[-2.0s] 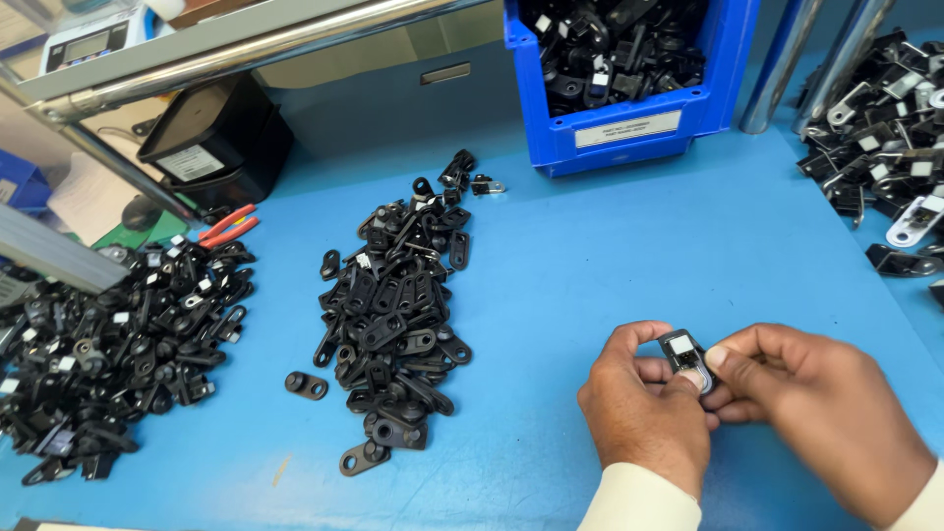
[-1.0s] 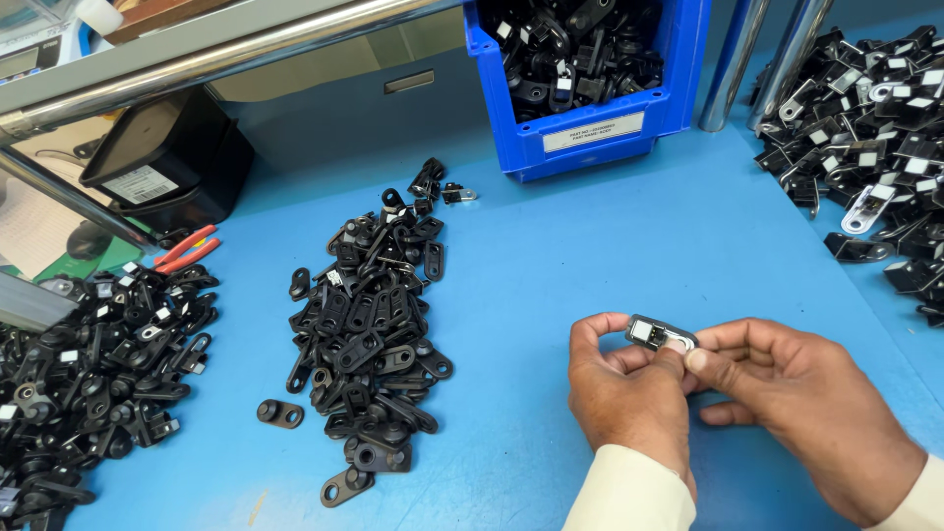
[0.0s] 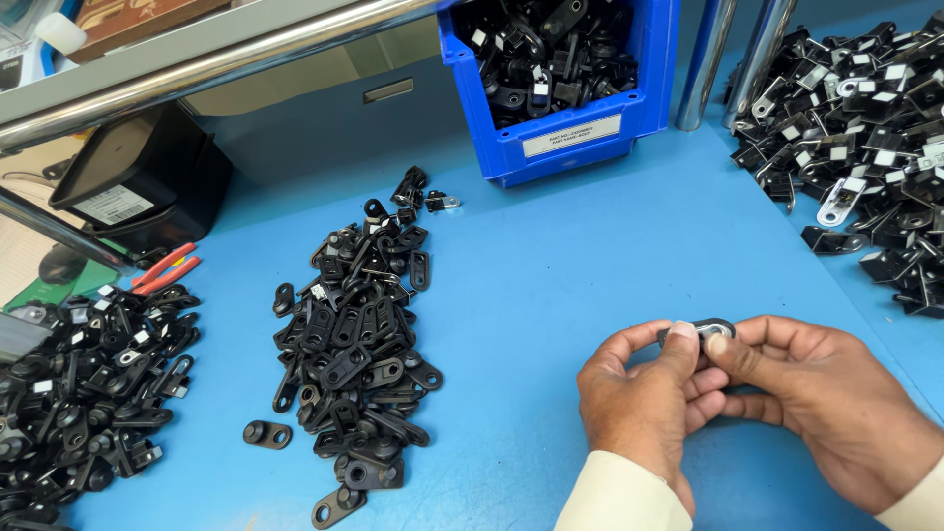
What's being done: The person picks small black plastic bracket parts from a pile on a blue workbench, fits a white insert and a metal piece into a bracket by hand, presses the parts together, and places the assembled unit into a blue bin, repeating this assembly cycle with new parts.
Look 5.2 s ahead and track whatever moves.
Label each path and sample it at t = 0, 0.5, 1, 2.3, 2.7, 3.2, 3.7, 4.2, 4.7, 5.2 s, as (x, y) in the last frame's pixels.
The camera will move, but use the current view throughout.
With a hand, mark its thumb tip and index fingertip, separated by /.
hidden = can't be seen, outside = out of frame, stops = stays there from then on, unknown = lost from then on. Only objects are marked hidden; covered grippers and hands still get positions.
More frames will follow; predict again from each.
black bracket assembly with metal piece and white insert: (698, 333) (673, 335) (703, 346) hidden hidden hidden hidden hidden hidden hidden
black oval plastic bracket: (423, 373) (423, 373) (423, 373) (423, 370) (517, 366) (641, 360) (638, 354) (654, 362) (682, 366) (704, 365)
metal clip with white insert: (830, 240) (830, 240) (830, 240) (830, 240) (830, 240) (822, 236) (828, 244) (769, 307) (733, 311) (721, 353)
left hand: (680, 322)/(668, 330) (666, 328)/(647, 329) (651, 337)/(654, 343) (423, 388)/(405, 352) (476, 330)/(461, 335) (617, 359)/(613, 344) (625, 357)/(616, 360) (637, 370)/(631, 374) (658, 345)/(654, 361) (675, 358)/(682, 375)
right hand: (725, 337)/(709, 353) (734, 339)/(702, 362) (747, 334)/(731, 339) (699, 329)/(686, 318) (716, 373)/(703, 365) (813, 249)/(816, 223) (806, 251)/(796, 217) (775, 317)/(761, 287) (746, 327)/(745, 302) (732, 376)/(727, 349)

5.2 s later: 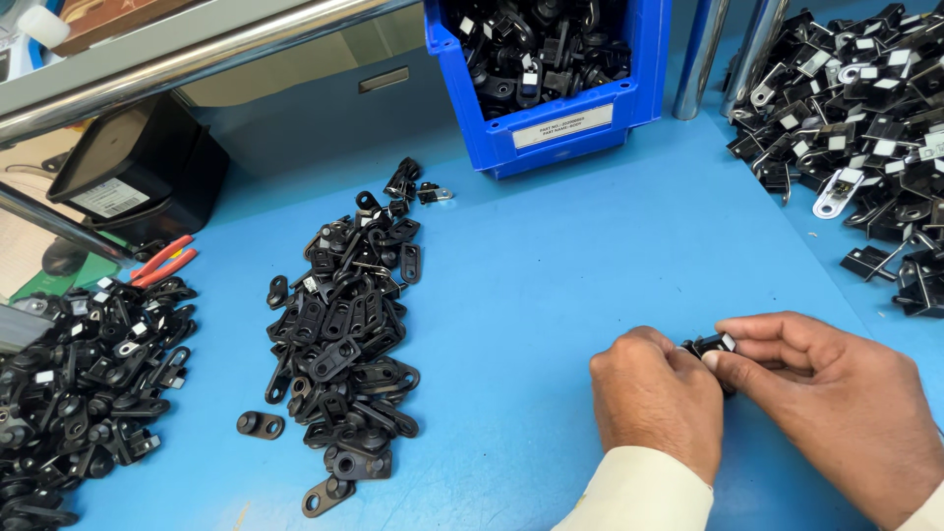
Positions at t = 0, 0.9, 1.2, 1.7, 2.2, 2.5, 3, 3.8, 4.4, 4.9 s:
black oval plastic bracket: (699, 357) (692, 341) (678, 346) (661, 342) (686, 345) (670, 350) (666, 330) (659, 324) (681, 339) (683, 336)
metal clip with white insert: (714, 345) (699, 343) (692, 346) (677, 341) (691, 342) (680, 352) (669, 328) (652, 331) (689, 341) (688, 341)
left hand: (669, 350)/(677, 366) (692, 370)/(684, 351) (688, 373)/(661, 340) (672, 371)/(653, 333) (704, 366)/(670, 326) (669, 366)/(655, 334) (679, 350)/(655, 306) (673, 330)/(637, 316) (691, 336)/(666, 324) (701, 340)/(664, 321)
right hand: (728, 367)/(725, 340) (723, 344)/(715, 338) (723, 343)/(716, 343) (701, 332)/(696, 330) (714, 329)/(703, 361) (713, 340)/(703, 353) (700, 349)/(689, 364) (705, 346)/(696, 337) (728, 323)/(717, 338) (732, 342)/(717, 346)

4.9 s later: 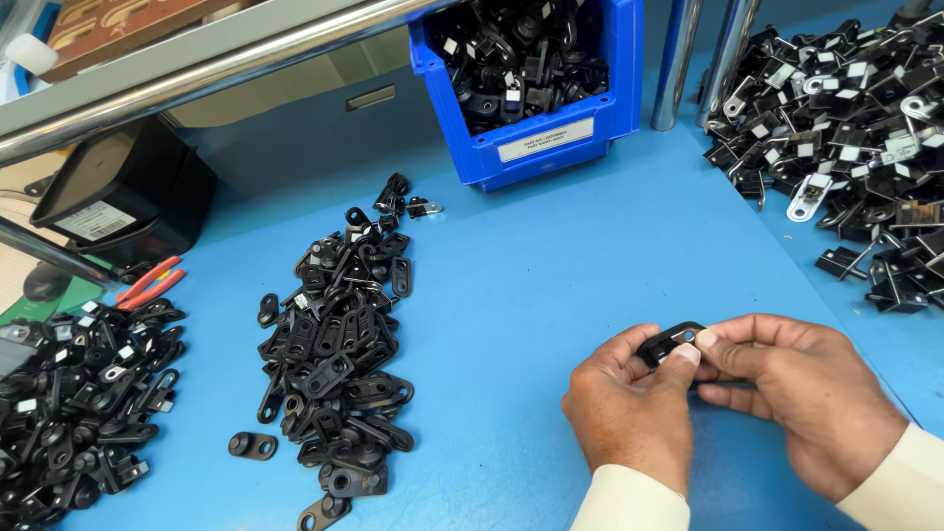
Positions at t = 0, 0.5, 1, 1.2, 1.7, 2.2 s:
black oval plastic bracket: (671, 341) (676, 338) (666, 335) (679, 335) (660, 366) (524, 92)
metal clip with white insert: (676, 345) (680, 344) (669, 333) (678, 335) (656, 363) (521, 89)
left hand: (688, 345)/(652, 327) (697, 340)/(664, 329) (665, 332)/(655, 341) (640, 334)/(651, 340) (647, 384)/(626, 368) (617, 426)/(609, 404)
right hand: (718, 345)/(704, 350) (711, 341)/(696, 348) (706, 332)/(692, 336) (717, 323)/(705, 322) (666, 333)/(673, 343) (536, 81)/(544, 51)

